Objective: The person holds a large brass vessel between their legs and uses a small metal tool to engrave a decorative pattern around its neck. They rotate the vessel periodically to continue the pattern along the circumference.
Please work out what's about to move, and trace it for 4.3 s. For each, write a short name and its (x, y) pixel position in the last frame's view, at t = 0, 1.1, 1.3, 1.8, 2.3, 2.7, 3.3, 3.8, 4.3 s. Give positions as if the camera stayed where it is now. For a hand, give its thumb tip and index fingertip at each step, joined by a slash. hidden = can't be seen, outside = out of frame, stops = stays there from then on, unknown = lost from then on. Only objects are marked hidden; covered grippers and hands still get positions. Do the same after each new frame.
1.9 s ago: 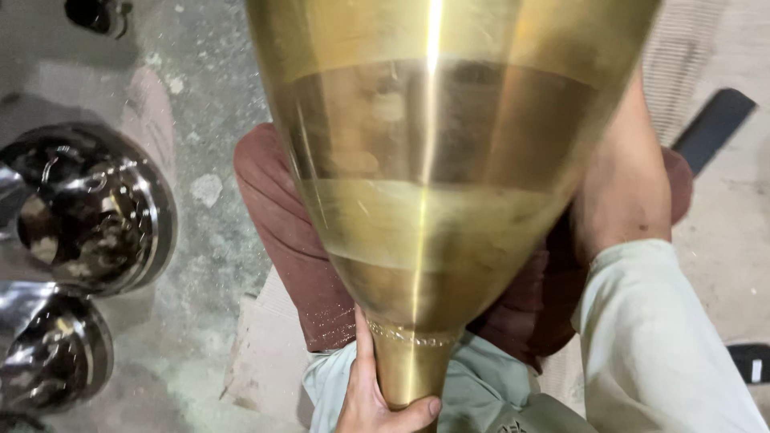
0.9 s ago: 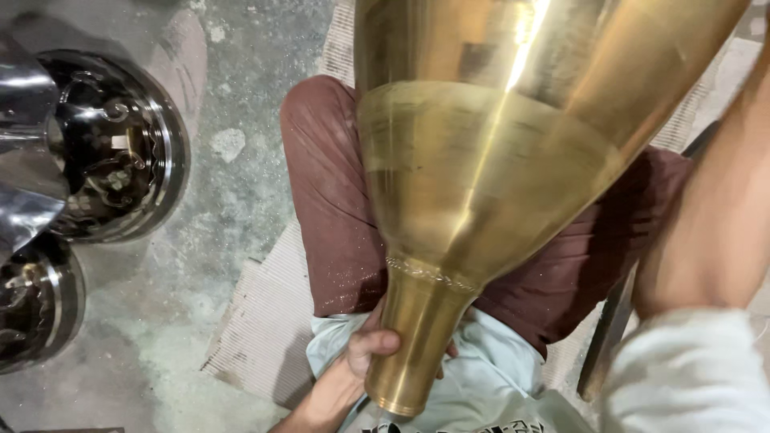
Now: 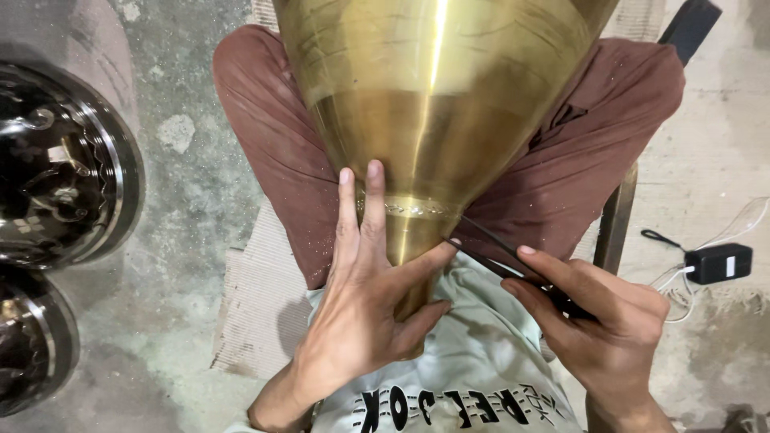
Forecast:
large brass vessel: (427, 90) (424, 104) (425, 105) (427, 90) (406, 91) (403, 94) (407, 92) (427, 101) (429, 91)
dark metal divider tool: (523, 274) (503, 265) (503, 265) (483, 268) (481, 258) (473, 268) (495, 259) stops
left hand: (444, 313)/(449, 254) (434, 310)/(443, 251) (430, 311)/(440, 259) (369, 289)/(357, 248) (374, 294)/(363, 251) (373, 294)/(358, 249) (364, 283)/(338, 227) (360, 280)/(334, 225) (381, 291)/(356, 187)
right hand: (509, 280)/(532, 244) (497, 284)/(512, 248) (498, 284)/(511, 245) (515, 290)/(469, 247) (523, 297)/(469, 240) (515, 303)/(458, 258) (514, 286)/(511, 245) (500, 275)/(496, 241) (521, 291)/(496, 233)

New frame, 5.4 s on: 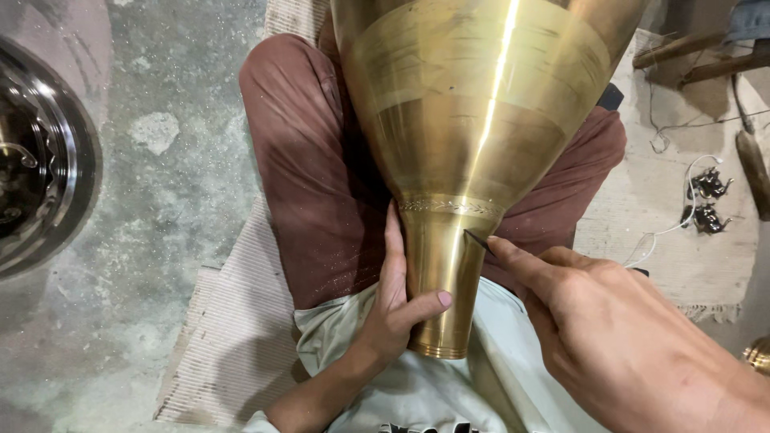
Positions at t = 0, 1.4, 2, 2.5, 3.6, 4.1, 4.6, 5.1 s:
large brass vessel: (472, 102) (474, 111) (468, 115) (468, 121) (465, 100) (472, 83) (485, 74) (472, 78)
dark metal divider tool: (499, 255) (544, 275) (543, 266) (516, 249) (595, 190) hidden hidden hidden
left hand: (445, 297)/(396, 200) (437, 301)/(391, 201) (438, 298)/(394, 204) (445, 297)/(398, 205) (442, 295)/(385, 211) (471, 318)/(379, 219) (479, 311)/(380, 223) (390, 314)/(443, 278)
right hand: (549, 311)/(501, 233) (538, 300)/(509, 248) (533, 285)/(511, 237) (532, 260)/(481, 238) (585, 197)/(578, 156) unknown

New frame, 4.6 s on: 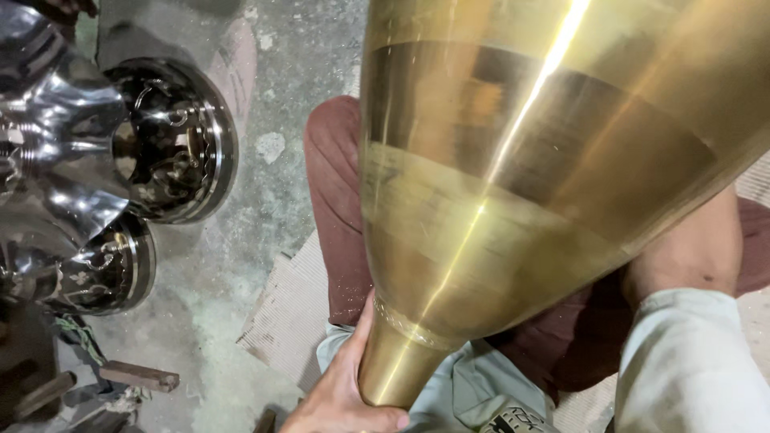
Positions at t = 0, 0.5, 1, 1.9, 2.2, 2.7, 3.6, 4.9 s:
large brass vessel: (511, 174) (509, 169) (493, 191) (465, 258) (465, 260) (465, 261) (459, 231) (461, 232)
dark metal divider tool: hidden hidden hidden (503, 420) (498, 424) (496, 424) (461, 372) (476, 401)
left hand: (402, 418)/(376, 287) (344, 374)/(424, 357) (372, 387)/(446, 337) (443, 377)/(374, 279) (443, 375)/(376, 278) (443, 376)/(375, 279) (393, 404)/(390, 272) (378, 385)/(391, 272)
right hand: outside (695, 59)/(728, 36) (734, 185)/outside (487, 428)/(512, 405) (485, 431)/(506, 408) (483, 429)/(504, 409) outside/(483, 377) outside/(464, 387)

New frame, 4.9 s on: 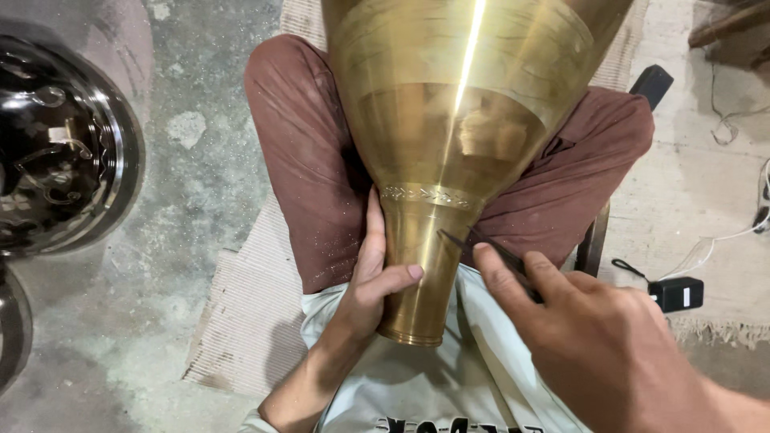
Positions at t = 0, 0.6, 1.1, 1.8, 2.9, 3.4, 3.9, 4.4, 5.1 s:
dark metal divider tool: (503, 259) (522, 254) (510, 273) (518, 243) (518, 261) (517, 262) (517, 261) (516, 261) (509, 242)
left hand: (412, 272)/(381, 182) (404, 263)/(385, 175) (407, 267)/(385, 178) (414, 275)/(381, 185) (463, 274)/(365, 158) (459, 274)/(364, 161) (461, 272)/(365, 160) (459, 272)/(365, 161) (437, 278)/(359, 162)
right hand: (543, 305)/(490, 248) (531, 303)/(497, 259) (496, 299)/(505, 251) (515, 271)/(502, 233) (512, 287)/(508, 238) (511, 289)/(507, 242) (510, 289)/(507, 240) (511, 287)/(506, 241) (510, 266)/(498, 236)

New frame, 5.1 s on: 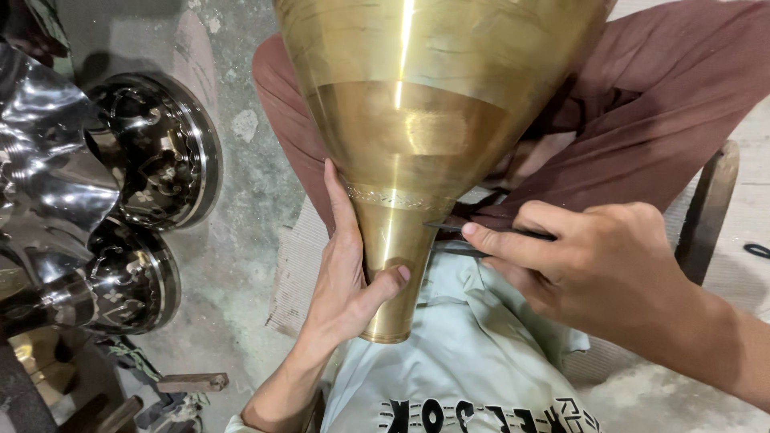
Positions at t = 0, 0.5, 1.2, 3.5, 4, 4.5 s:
large brass vessel: (417, 88) (421, 88) (423, 85) (428, 11) (433, 51) (423, 80)
dark metal divider tool: (487, 237) (499, 238) (490, 246) hidden (614, 195) (541, 255)
left hand: (400, 275)/(320, 159) (399, 281)/(320, 159) (374, 267)/(323, 162) (363, 284)/(446, 236) (382, 281)/(473, 246) (439, 266)/(312, 154)
right hand: (491, 264)/(470, 231) (510, 251)/(474, 236) (507, 254)/(475, 244) unknown

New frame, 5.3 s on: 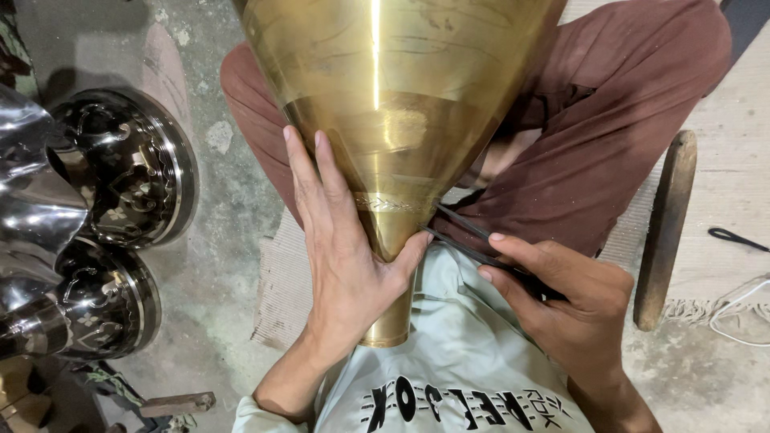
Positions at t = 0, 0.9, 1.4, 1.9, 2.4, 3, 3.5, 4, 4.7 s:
large brass vessel: (387, 96) (387, 96) (390, 84) (378, 82) (373, 83) (388, 77) (393, 81) (392, 86) (386, 95)
dark metal divider tool: (499, 253) (490, 259) (446, 246) (443, 232) (472, 243) (473, 252) (478, 241) (471, 253) (476, 231)
left hand: (425, 236)/(313, 132) (390, 257)/(288, 162) (369, 270)/(359, 184) (377, 266)/(359, 181) (370, 270)/(357, 177) (367, 266)/(359, 180) (366, 267)/(361, 187) (361, 270)/(363, 195) (356, 271)/(363, 199)
right hand: (483, 267)/(499, 234) (478, 271)/(485, 226) (517, 307)/(465, 241) (512, 307)/(469, 232) (535, 323)/(467, 238) (515, 303)/(453, 251) (473, 290)/(456, 230) (461, 288)/(462, 234) (469, 250)/(463, 215)

